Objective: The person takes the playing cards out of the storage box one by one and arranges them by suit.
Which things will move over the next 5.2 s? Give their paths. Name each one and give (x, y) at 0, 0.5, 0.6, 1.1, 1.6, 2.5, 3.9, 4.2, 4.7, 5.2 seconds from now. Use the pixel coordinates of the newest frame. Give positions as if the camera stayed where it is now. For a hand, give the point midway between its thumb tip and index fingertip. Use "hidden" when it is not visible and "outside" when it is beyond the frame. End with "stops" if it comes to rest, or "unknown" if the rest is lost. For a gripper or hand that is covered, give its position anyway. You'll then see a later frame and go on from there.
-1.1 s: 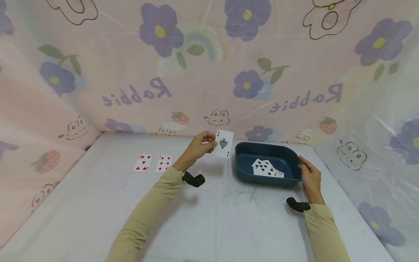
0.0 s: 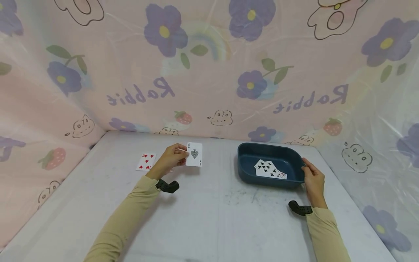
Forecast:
ace of spades card: (194, 154) (188, 161) (187, 161) (187, 163) stops
seven of clubs card: (264, 168) (264, 168) (264, 168) (264, 168) (264, 168) (264, 168) (264, 168) (264, 168) (264, 168) (272, 174)
left hand: (189, 153) (183, 159) (183, 159) (182, 162) (182, 160) (214, 148) (264, 157) (268, 164) (272, 170) (272, 173)

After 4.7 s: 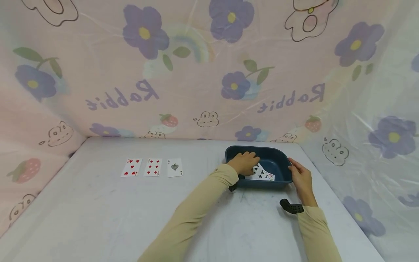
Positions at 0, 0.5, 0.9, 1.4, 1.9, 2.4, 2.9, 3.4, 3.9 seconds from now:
seven of clubs card: (258, 171) (258, 172) (258, 173) (258, 174) (256, 173) (258, 168) (257, 159) (248, 151) (237, 144)
left hand: (259, 169) (259, 172) (257, 172) (256, 171) (256, 168) (255, 164) (250, 158) (241, 154) (231, 149)

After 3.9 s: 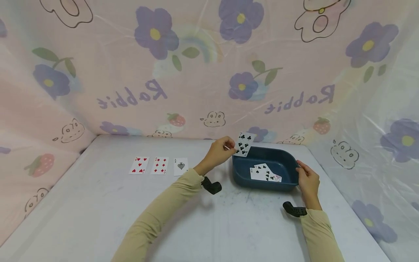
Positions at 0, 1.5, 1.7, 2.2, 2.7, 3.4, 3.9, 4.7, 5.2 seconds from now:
seven of clubs card: (244, 144) (205, 147) (203, 150) (202, 160) (202, 165) stops
left hand: (237, 149) (201, 152) (199, 154) (198, 163) (198, 166) (198, 167) (204, 161) (229, 154) (247, 158)

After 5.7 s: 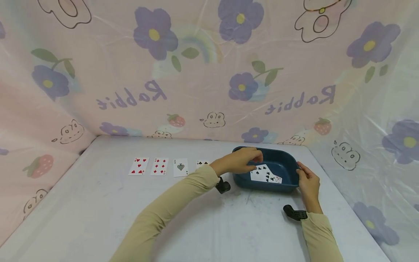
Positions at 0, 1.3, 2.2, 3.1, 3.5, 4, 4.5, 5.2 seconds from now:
two of spades card: (258, 174) hidden hidden hidden hidden (268, 178) (261, 174) (261, 167)
left hand: (262, 167) (271, 178) (273, 183) (274, 181) (274, 180) (267, 177) (264, 171) (262, 167)

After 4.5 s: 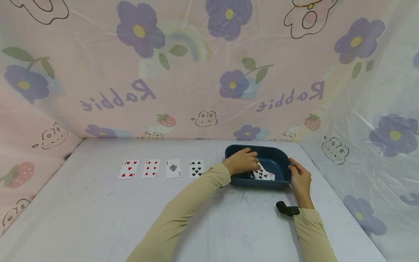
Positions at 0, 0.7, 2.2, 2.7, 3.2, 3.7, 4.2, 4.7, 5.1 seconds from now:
two of spades card: (255, 172) (254, 165) (226, 154) (203, 155) (188, 166) (174, 180) (170, 191) (170, 196) (172, 197)
left hand: (257, 168) (255, 165) (225, 154) (205, 156) (188, 166) (173, 180) (168, 190) (169, 195) (169, 194)

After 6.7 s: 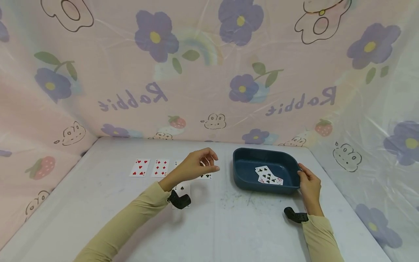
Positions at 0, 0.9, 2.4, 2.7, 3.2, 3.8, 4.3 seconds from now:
black-suited number card: (266, 175) (266, 175) (266, 175) (266, 175) (273, 180) (271, 181) (265, 180)
left hand: (219, 166) (248, 161) (273, 177) (276, 178) (278, 180) (276, 181) (270, 176)

